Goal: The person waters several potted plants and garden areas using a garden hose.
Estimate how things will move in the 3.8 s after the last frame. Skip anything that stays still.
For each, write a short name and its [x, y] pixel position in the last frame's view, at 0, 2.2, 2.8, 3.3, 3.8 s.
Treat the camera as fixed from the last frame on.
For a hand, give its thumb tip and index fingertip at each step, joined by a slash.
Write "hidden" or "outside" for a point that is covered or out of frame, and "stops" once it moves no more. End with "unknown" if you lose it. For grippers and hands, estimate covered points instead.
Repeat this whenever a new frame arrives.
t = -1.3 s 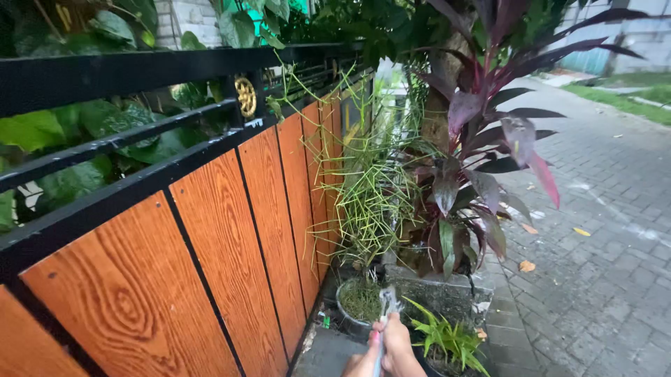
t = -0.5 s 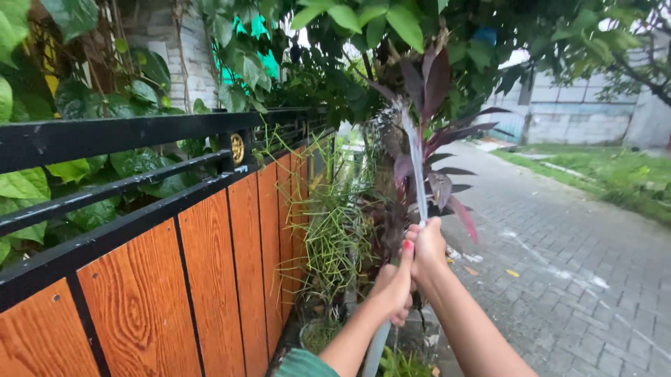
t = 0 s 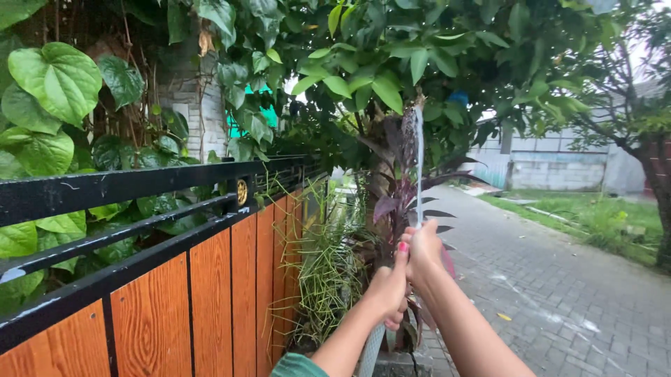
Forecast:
gray garden hose: [392, 297] [425, 253] [421, 214] [435, 191] [443, 198]
left hand: [400, 243]/[399, 289] [430, 283]/[415, 271] [410, 204]/[411, 265] [427, 215]/[425, 238] [439, 220]/[443, 257]
right hand: [429, 220]/[408, 229] [438, 234]/[418, 248] [444, 169]/[421, 184] [448, 174]/[428, 191] [457, 180]/[436, 199]

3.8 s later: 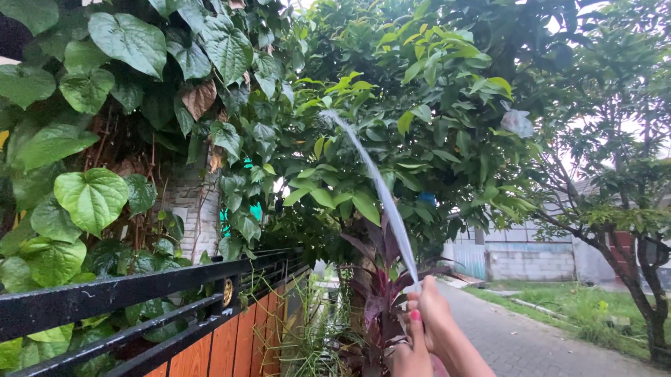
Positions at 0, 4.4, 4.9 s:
gray garden hose: [416, 295] hidden outside

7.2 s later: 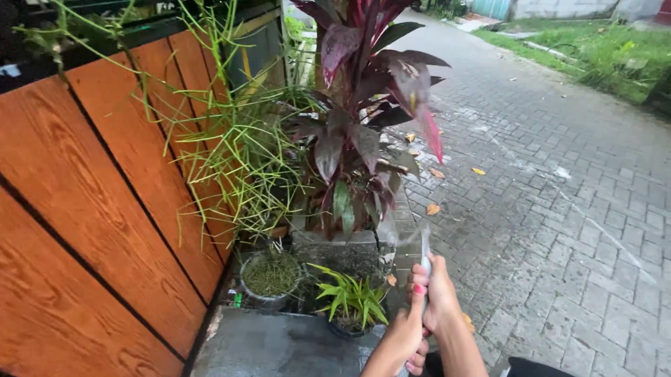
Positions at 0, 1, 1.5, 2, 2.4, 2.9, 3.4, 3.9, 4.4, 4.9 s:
gray garden hose: [424, 288] [419, 165] [419, 150] [423, 143] [443, 130] [456, 129] [450, 146] [449, 130] [437, 128] [434, 123]
left hand: [419, 288]/[414, 335] [416, 176]/[423, 199] [419, 156]/[419, 178] [423, 147]/[425, 170] [447, 132]/[455, 152] [460, 136]/[464, 158] [447, 158]/[441, 164] [455, 129]/[445, 154] [443, 122]/[432, 148] [437, 122]/[430, 145]
right hand: [429, 254]/[424, 273] [424, 150]/[420, 160] [421, 140]/[420, 148] [424, 136]/[423, 143] [440, 125]/[444, 131] [453, 124]/[458, 130] [453, 136]/[456, 143] [447, 128]/[446, 133] [437, 119]/[436, 125] [435, 114]/[433, 121]

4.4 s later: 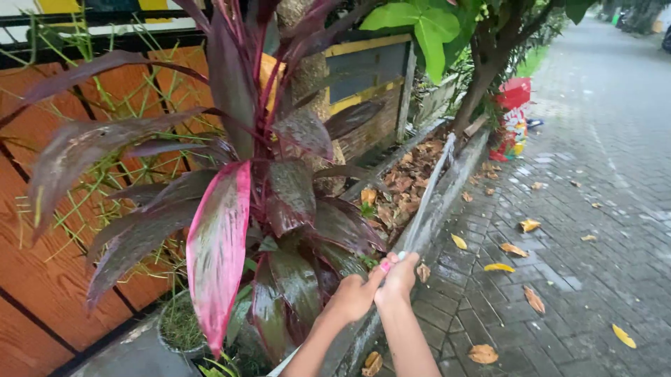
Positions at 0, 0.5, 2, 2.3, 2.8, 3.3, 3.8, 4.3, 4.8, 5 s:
gray garden hose: [390, 267] [385, 257] [378, 269] [377, 270] [375, 272] [375, 275] [374, 273] [372, 273] [366, 287] [366, 291]
left hand: [384, 267]/[362, 298] [375, 261]/[356, 292] [363, 280]/[346, 310] [360, 282]/[347, 310] [358, 284]/[346, 313] [358, 288]/[346, 311] [358, 283]/[345, 315] [354, 287]/[344, 308] [352, 294]/[343, 333] [354, 293]/[344, 336]
right hand: [410, 249]/[396, 260] [406, 241]/[388, 252] [395, 258]/[375, 270] [391, 259]/[374, 271] [389, 262]/[371, 274] [391, 266]/[370, 277] [387, 262]/[371, 273] [389, 265]/[368, 275] [381, 276]/[363, 287] [379, 280]/[363, 289]

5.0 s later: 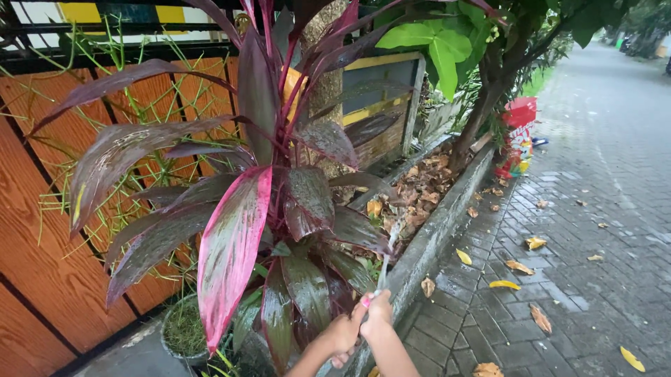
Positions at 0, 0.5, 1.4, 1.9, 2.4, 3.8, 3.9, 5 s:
gray garden hose: [374, 297] [375, 299] [375, 303] [376, 297] [379, 274] [381, 256] stops
left hand: [363, 299]/[352, 341] [363, 302]/[350, 342] [364, 306]/[350, 347] [366, 300]/[350, 339] [368, 278]/[352, 315] [364, 268]/[346, 306] [363, 266]/[344, 295] [365, 281]/[364, 275]
right hand: [386, 288]/[371, 296] [388, 291]/[370, 300] [389, 293]/[371, 302] [392, 286]/[374, 293] [395, 265]/[377, 271] [392, 247]/[375, 257] [391, 245]/[376, 257] unknown

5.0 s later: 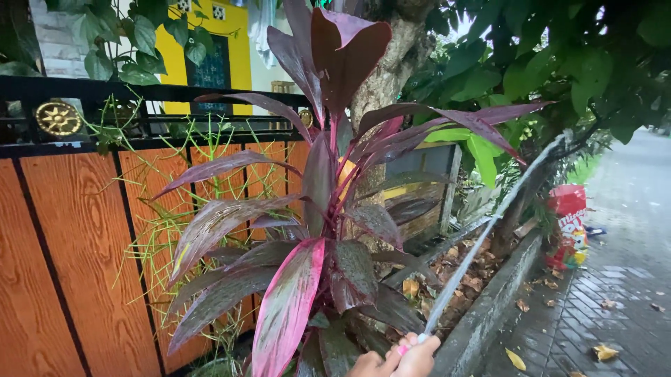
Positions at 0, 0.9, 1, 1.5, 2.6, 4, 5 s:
gray garden hose: [419, 340] [406, 371] [404, 376] outside outside outside outside

